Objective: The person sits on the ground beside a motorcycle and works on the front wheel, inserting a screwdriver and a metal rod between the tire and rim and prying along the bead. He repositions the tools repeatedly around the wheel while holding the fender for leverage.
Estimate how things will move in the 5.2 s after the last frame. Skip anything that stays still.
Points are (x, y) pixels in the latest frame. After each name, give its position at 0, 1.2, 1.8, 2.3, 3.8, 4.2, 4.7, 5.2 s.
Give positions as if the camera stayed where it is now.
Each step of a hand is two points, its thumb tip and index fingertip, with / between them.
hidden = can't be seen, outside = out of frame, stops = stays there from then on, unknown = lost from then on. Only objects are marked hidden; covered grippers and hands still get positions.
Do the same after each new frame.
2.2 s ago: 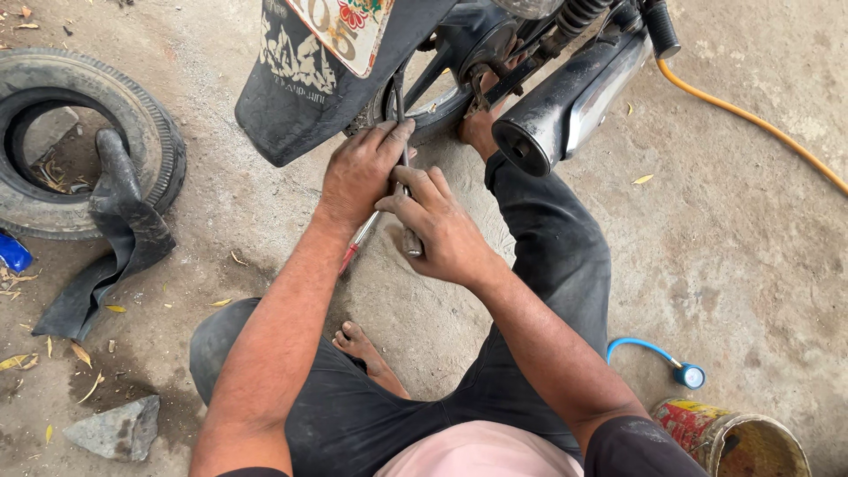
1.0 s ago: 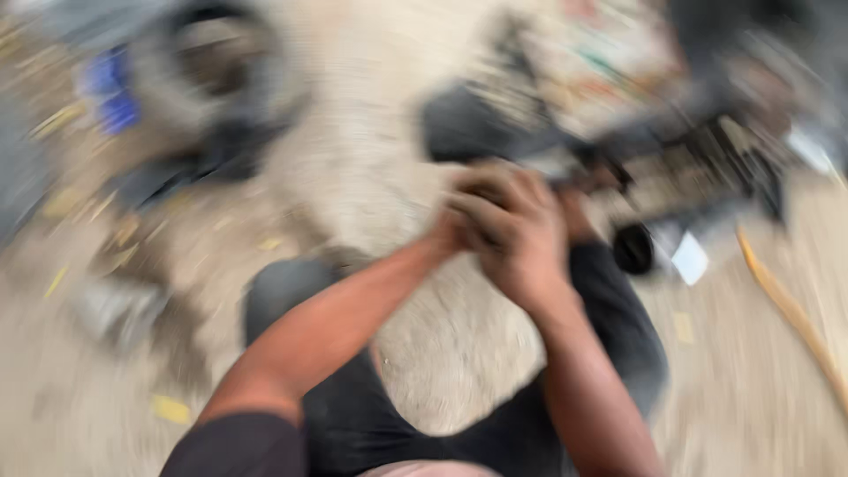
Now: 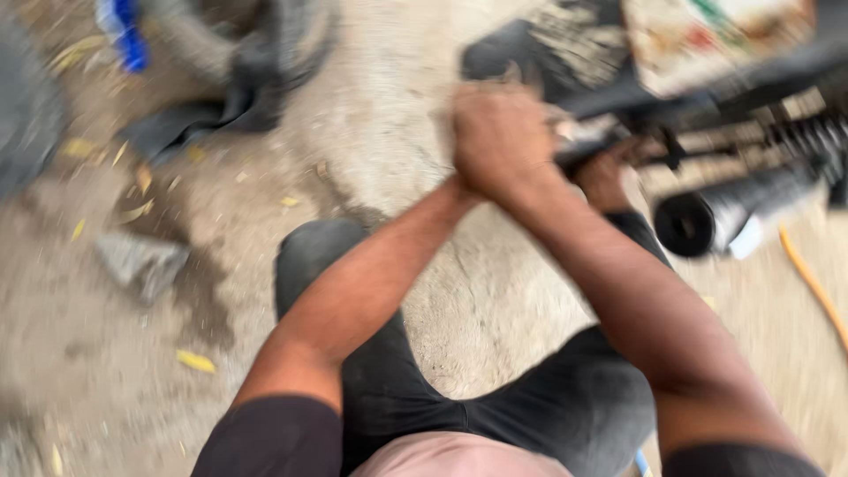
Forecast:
long metal screwdriver with dark handle: hidden (527, 147) (526, 135) (521, 173) (595, 170) (581, 167) (540, 168) (527, 137)
left hand: (559, 152)/(557, 126) (507, 164)/(500, 135) (482, 140)/(508, 139) (507, 211)/(512, 219) (583, 180)/(583, 161) (592, 198)/(578, 185) (597, 149)/(571, 162) (576, 130)/(571, 130)
right hand: (442, 117)/(449, 106) (451, 179)/(448, 151) (572, 257)/(577, 232) (653, 271)/(645, 246) (583, 217)/(601, 220) (537, 227)/(558, 223) (509, 210)/(530, 195) (422, 136)/(433, 147)

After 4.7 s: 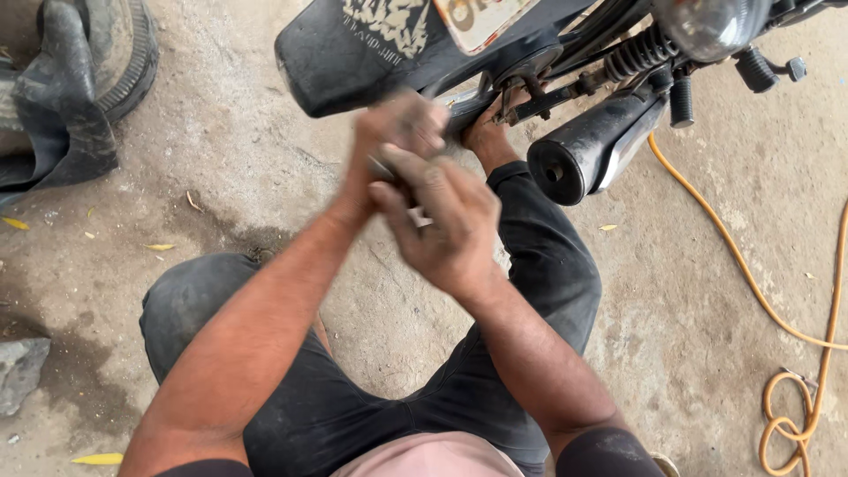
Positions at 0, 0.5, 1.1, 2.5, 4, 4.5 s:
long metal screwdriver with dark handle: (395, 148) (374, 118) (413, 139) (397, 134) hidden (368, 101)
motorcycle wheel with black tire: (470, 86) (470, 86) (470, 86) (470, 86) (479, 69) (459, 58)
left hand: (448, 115)/(430, 134) (421, 100)/(421, 100) (436, 148)/(430, 124) (368, 142)/(387, 152) (495, 124)/(489, 131) (361, 113)/(347, 116)
right hand: (373, 202)/(388, 181) (255, 143)/(275, 151) (336, 181)/(342, 175) (413, 214)/(416, 170) (596, 182)/(534, 188) (581, 181)/(530, 186)

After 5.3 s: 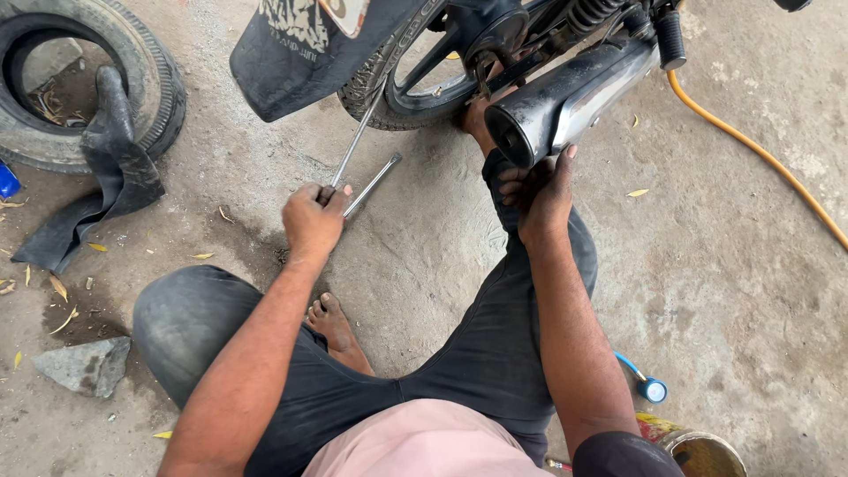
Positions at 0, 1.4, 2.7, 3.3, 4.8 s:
long metal screwdriver with dark handle: (354, 143) (450, 127) (311, 103) (358, 109) (386, 135)
left hand: (346, 193)/(332, 208) (387, 69)/(376, 50) (340, 83)/(358, 84) (366, 109)/(371, 100) (406, 175)/(423, 169)
right hand: (575, 148)/(520, 156) (455, 190)/(464, 163) (184, 202)/(180, 192) (284, 168)/(294, 163) (510, 191)/(504, 198)

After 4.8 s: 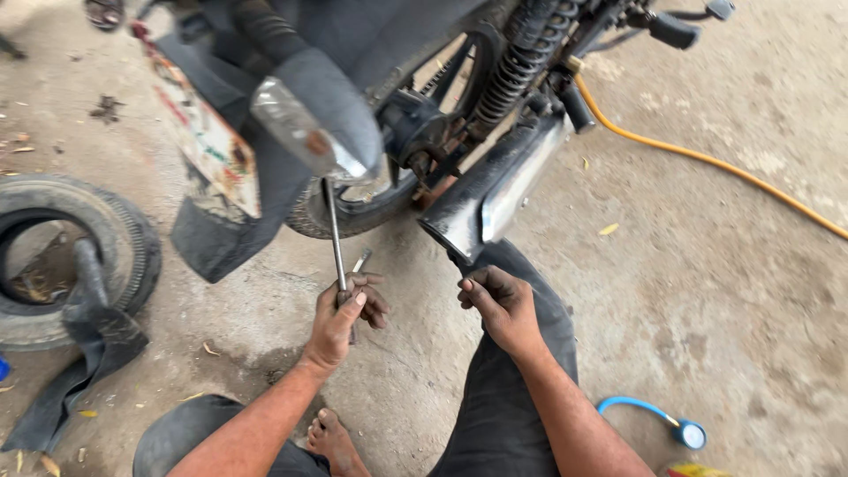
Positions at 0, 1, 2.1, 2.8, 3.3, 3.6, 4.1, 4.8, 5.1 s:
long metal screwdriver with dark handle: (338, 258) (324, 221) (437, 296) (416, 258) (336, 253) (308, 258) (268, 265) (354, 241) (401, 204)
motorcycle wheel with black tire: (398, 139) (398, 139) (398, 139) (386, 173) (378, 177) (335, 199) stops
left hand: (364, 292)/(381, 279) (318, 253)/(305, 262) (319, 269)/(309, 252) (329, 194)/(318, 180) (344, 247)/(317, 223) (274, 265)/(282, 247) (291, 248)/(287, 231) (323, 270)/(318, 254) (344, 263)/(329, 251)
right hand: (468, 282)/(465, 288) (466, 292)/(468, 294) (433, 313)/(430, 296) (439, 308)/(433, 273) (344, 288)/(343, 273) (125, 337)/(114, 319) (173, 351)/(158, 327) (359, 287)/(374, 256) (418, 222)/(434, 225)

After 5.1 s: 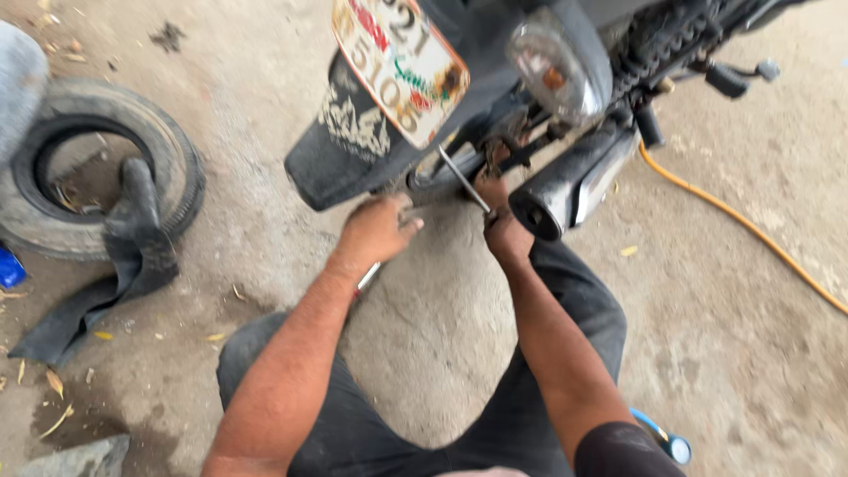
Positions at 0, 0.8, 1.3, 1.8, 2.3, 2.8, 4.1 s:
long metal screwdriver with dark handle: (466, 186) (425, 259) (473, 214) (459, 211) (363, 208) (395, 203) (448, 234)
motorcycle wheel with black tire: (457, 152) (465, 145) (470, 156) (457, 157) (475, 158) (475, 158) (460, 158)
left hand: (418, 226)/(403, 212) (411, 188)/(385, 155) (423, 153)/(408, 133) (416, 216)/(383, 171) (439, 224)/(436, 191) (422, 195)/(409, 183) (414, 170)/(398, 152)
right hand: (480, 204)/(492, 211) (413, 301)/(414, 301) (474, 285)/(488, 245) (463, 270)/(472, 231) (349, 218)/(362, 210) (311, 220)/(312, 209) (454, 287)/(456, 251)

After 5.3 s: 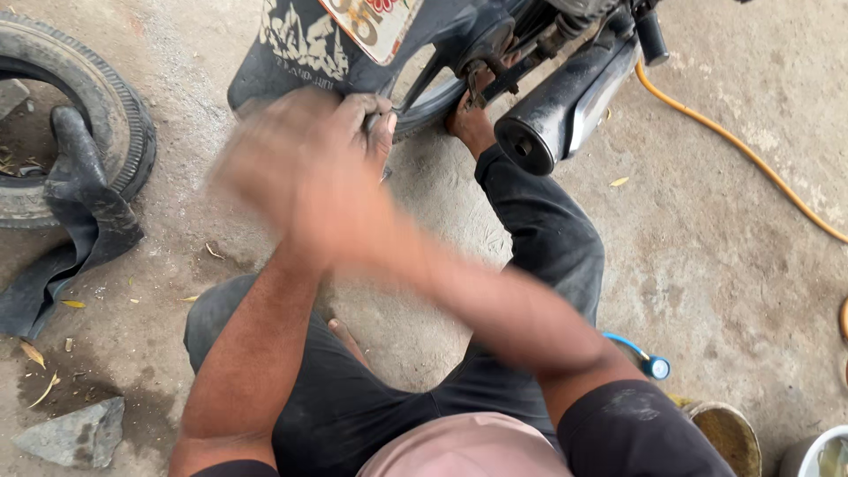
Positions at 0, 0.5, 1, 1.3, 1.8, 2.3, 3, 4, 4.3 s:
long metal screwdriver with dark handle: (366, 126) (419, 139) (406, 128) (386, 137) (385, 173) (426, 153) (417, 156) (410, 156) (418, 151)
motorcycle wheel with black tire: (444, 73) (444, 73) (444, 73) (430, 73) (436, 73) (433, 71) (431, 76) (421, 89) (421, 91)
left hand: (394, 119)/(387, 98) (390, 176)/(374, 138) (367, 184)/(344, 152) (356, 148)/(334, 118) (370, 137)/(349, 106) (373, 98)/(361, 74) (391, 129)/(363, 96) (392, 148)/(377, 123) (374, 162)/(349, 138)
right hand: (225, 222)/(195, 197) (420, 180)/(432, 159) (429, 168)/(437, 152) (363, 175)/(366, 141) (348, 205)/(354, 224) (433, 213)/(439, 193) (420, 184)/(422, 166) (393, 200)/(410, 174) (421, 173)/(425, 163)

